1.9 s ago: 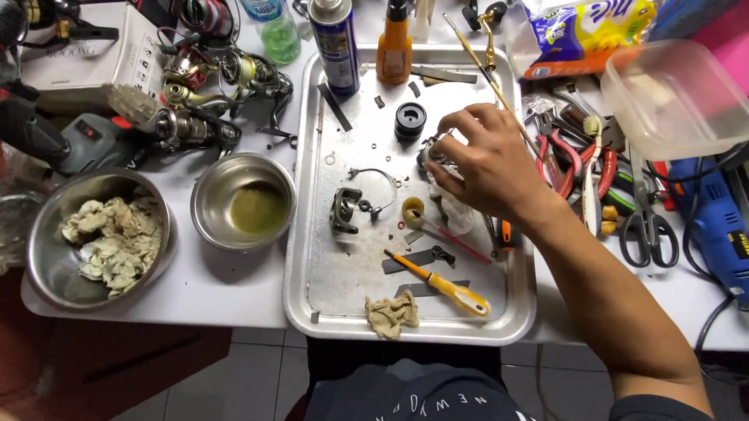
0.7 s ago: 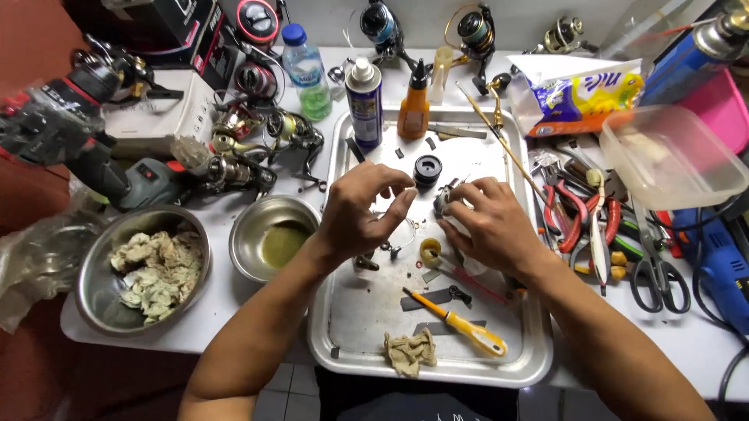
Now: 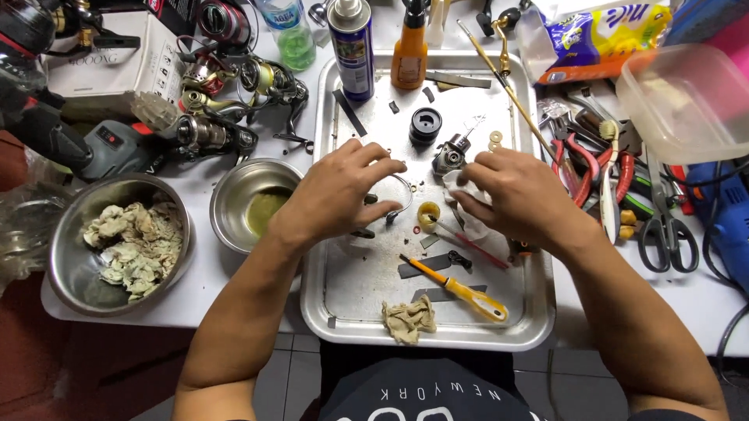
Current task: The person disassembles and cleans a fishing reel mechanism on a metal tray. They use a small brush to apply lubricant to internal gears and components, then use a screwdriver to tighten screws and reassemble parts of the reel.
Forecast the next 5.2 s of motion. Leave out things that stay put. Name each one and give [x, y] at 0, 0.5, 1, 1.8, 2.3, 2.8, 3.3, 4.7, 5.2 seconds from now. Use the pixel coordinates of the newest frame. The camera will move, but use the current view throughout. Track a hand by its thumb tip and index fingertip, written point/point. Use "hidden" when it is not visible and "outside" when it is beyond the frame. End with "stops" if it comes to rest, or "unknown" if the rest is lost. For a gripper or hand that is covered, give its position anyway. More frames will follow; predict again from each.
dark fishing reel rotor: [363, 220] [363, 220] [363, 220] [363, 220] [363, 220] [363, 220] [362, 214] [376, 226] [408, 246]
small black bail arm lever: [460, 261] [460, 261] [460, 261] [460, 261] [460, 261] [460, 261] [454, 259] [454, 228] [461, 224]
left hand: [397, 196]/[401, 168] [402, 205]/[405, 178] [386, 221]/[393, 184] [361, 246]/[367, 189] [367, 204]/[357, 182] [368, 218]/[354, 182] [376, 216]/[343, 195] [380, 247]/[382, 213] [413, 259]/[428, 225]
right hand: [458, 193]/[465, 182] [474, 231]/[474, 222] [480, 241]/[481, 240] [471, 266]/[479, 260] [465, 249]/[466, 238] [463, 272]/[475, 258] [464, 269]/[474, 257] [454, 233]/[455, 226] [457, 229]/[459, 215]

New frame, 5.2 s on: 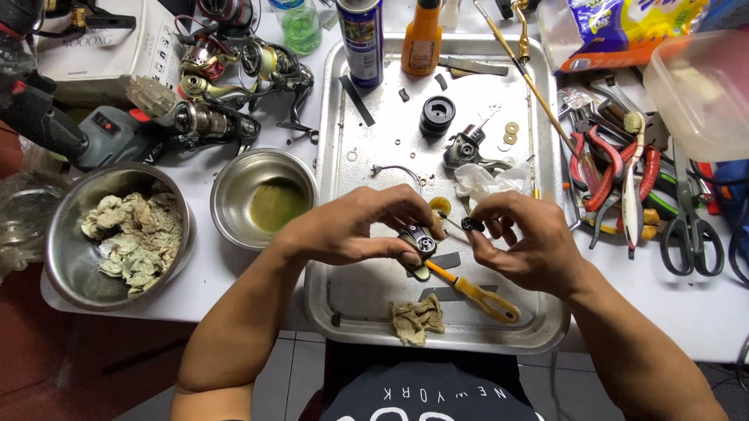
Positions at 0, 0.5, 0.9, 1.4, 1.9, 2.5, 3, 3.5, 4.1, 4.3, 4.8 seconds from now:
dark fishing reel rotor: [415, 247] [419, 257] [423, 254] [415, 235] [418, 238] [415, 248] [407, 236] [400, 229] [399, 217] [394, 214] [391, 215]
small black bail arm lever: [472, 223] [476, 223] [479, 224] [478, 213] [461, 221] [458, 230] [454, 232] [449, 233] [431, 194] [424, 188] [427, 197]
small pink-handled brush: [476, 234] [476, 234] [476, 234] [476, 234] [476, 234] [476, 234] [476, 234] [476, 234] [476, 234] [476, 231] [487, 213]
left hand: [420, 262]/[438, 226] [420, 255]/[443, 229] [430, 237]/[454, 227] [441, 229]/[450, 238] [450, 238]/[464, 230] [451, 245]/[452, 259] [448, 248]/[453, 235] [437, 236]/[442, 239] [422, 205]/[433, 202] [413, 196]/[422, 196] [418, 210]/[419, 207]
right hand: [468, 229]/[470, 215] [471, 228]/[475, 216] [472, 223]/[480, 214] [483, 217]/[476, 212] [464, 228]/[453, 219] [466, 240]/[454, 202] [462, 242]/[455, 222] [471, 237]/[472, 208] [480, 244]/[487, 238] [481, 244]/[487, 235] [488, 213]/[468, 216]

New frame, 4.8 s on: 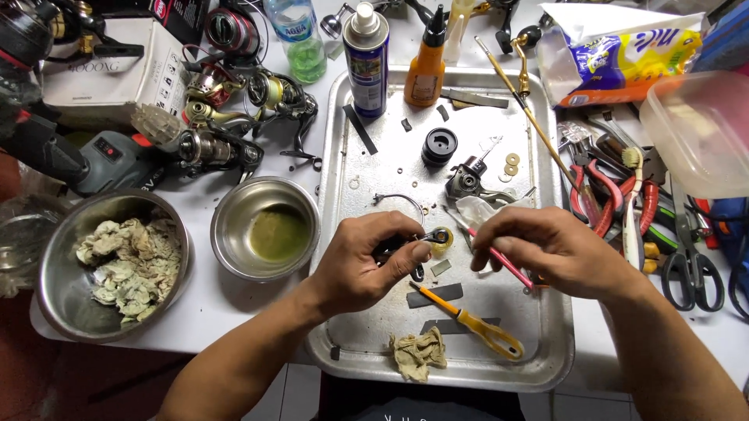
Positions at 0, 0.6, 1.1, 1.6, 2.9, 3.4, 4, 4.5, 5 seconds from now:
dark fishing reel rotor: [398, 254] [396, 253] [397, 248] [399, 250] [408, 260] stops
small black bail arm lever: [434, 236] [435, 238] [435, 233] [438, 235] [443, 247] [447, 249] stops
small pink-handled brush: [493, 250] [489, 235] [486, 241] [503, 236] [521, 268] [534, 263] [538, 259] [536, 264] [532, 268]
left hand: [425, 250]/[425, 245] [432, 246]/[432, 241] [431, 242]/[429, 237] [434, 241]/[433, 238] [446, 262]/[438, 249] stops
right hand: [494, 250]/[474, 252] [478, 241]/[466, 232] [466, 240]/[457, 236] [493, 244]/[483, 237] [506, 272]/[509, 256] [517, 266]/[518, 251] [522, 262]/[518, 252] [515, 265]/[515, 251] [512, 269]/[511, 256]

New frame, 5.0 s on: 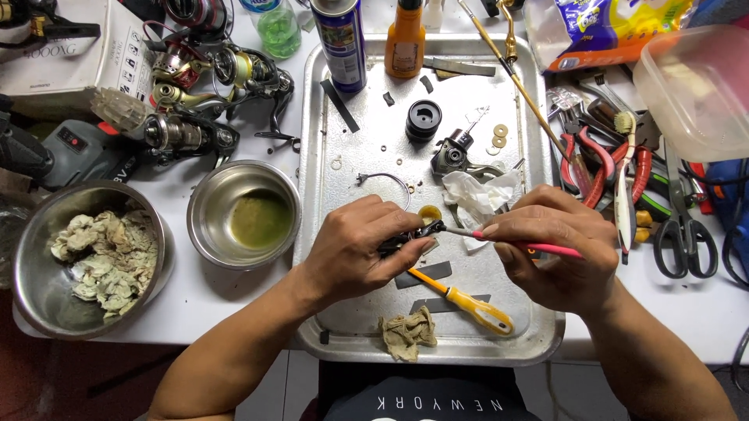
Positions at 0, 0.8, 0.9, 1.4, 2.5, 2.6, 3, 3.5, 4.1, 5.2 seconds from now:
dark fishing reel rotor: [392, 244] [391, 245] [390, 246] [393, 258] [400, 279] [401, 279] [401, 279] [401, 278] [373, 237] [342, 213]
small black bail arm lever: [431, 228] [427, 229] [428, 228] [446, 261] [450, 273] [451, 274] [451, 273] [450, 272] [422, 230] [387, 190]
small pink-handled brush: [515, 242] [497, 259] [498, 259] [563, 214] [527, 243] [538, 242] [530, 255] [533, 253] [528, 219] [451, 213]
left hand: [431, 243]/[422, 229] [432, 244]/[423, 228] [430, 243]/[423, 227] [432, 259]/[436, 250] [441, 266]/[441, 269] [438, 264]/[441, 270] [441, 270]/[440, 271] [442, 266]/[439, 269] [411, 242]/[416, 227] [382, 204]/[385, 182]
right hand: [494, 244]/[493, 231] [474, 255]/[473, 240] [480, 254]/[473, 245] [566, 216]/[553, 209] [515, 249]/[504, 245] [524, 245]/[511, 242] [515, 257]/[502, 251] [519, 255]/[508, 253] [519, 223]/[504, 215] [460, 233]/[434, 213]

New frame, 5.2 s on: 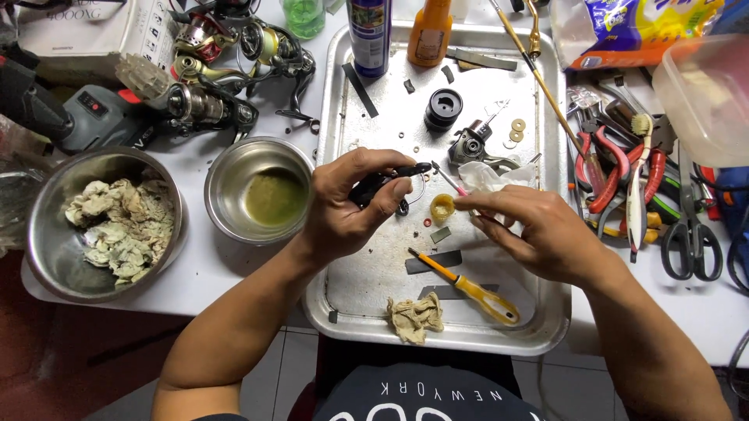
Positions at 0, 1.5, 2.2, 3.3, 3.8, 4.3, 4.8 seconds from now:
dark fishing reel rotor: [369, 189] [402, 224] [402, 234] [413, 232] stops
small black bail arm lever: [414, 170] [434, 205] [442, 217] [421, 200] [425, 192] [428, 189] [430, 199]
small pink-handled brush: [470, 200] [515, 248] [504, 243] [516, 252] [515, 257] [509, 273] [525, 251]
left hand: [409, 183]/[413, 162] [425, 217]/[429, 196] [435, 228]/[435, 210] [412, 217]/[412, 196] [416, 209]/[415, 187] [421, 205]/[419, 186] [419, 214]/[420, 191]
right hand: [478, 221]/[453, 200] [514, 253]/[494, 243] [501, 248]/[479, 243] [518, 258]/[491, 250] [514, 257]/[495, 251] [507, 269]/[483, 269] [526, 256]/[500, 254]

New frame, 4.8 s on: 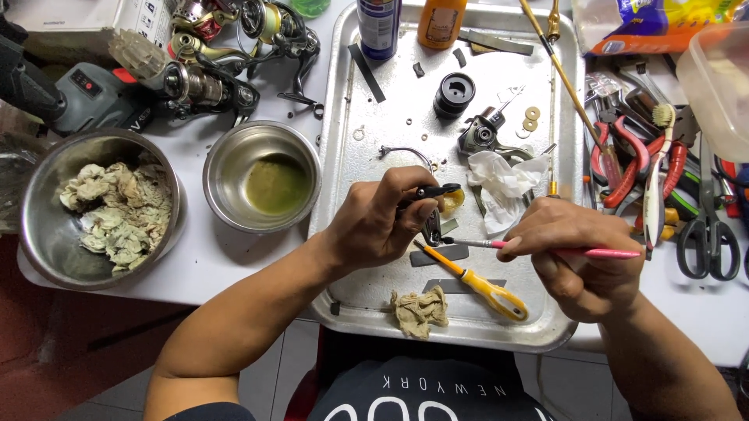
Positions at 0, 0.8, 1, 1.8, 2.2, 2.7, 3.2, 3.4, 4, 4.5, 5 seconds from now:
dark fishing reel rotor: [425, 222] [424, 224] [418, 217] [410, 210] [410, 207] [410, 208] [410, 208] [410, 207] [397, 194] stops
small black bail arm lever: [439, 191] [439, 193] [428, 173] [416, 156] [414, 153] [414, 158] [413, 158] [412, 158] [391, 147] [400, 152] [400, 153]
small pink-handled brush: [540, 248] [541, 243] [524, 255] [475, 269] [479, 266] [477, 266] [476, 268] [487, 266] [512, 215] [494, 211] [482, 229]
left hand: [427, 206]/[429, 182] [430, 212]/[431, 187] [421, 196]/[423, 177] [406, 173]/[416, 163] [402, 169]/[415, 162] [405, 174]/[416, 161] [405, 174]/[416, 161] [404, 175]/[412, 161] [386, 168]/[385, 154] [393, 173]/[391, 158] [390, 174]/[397, 157]
right hand: [540, 253]/[512, 250] [534, 249]/[509, 239] [514, 261]/[511, 248] [463, 263]/[461, 264] [473, 263]/[464, 266] [475, 260]/[462, 266] [474, 267]/[464, 271] [482, 263]/[475, 271] [536, 254]/[498, 171] [491, 231]/[493, 191] [481, 236]/[490, 236]

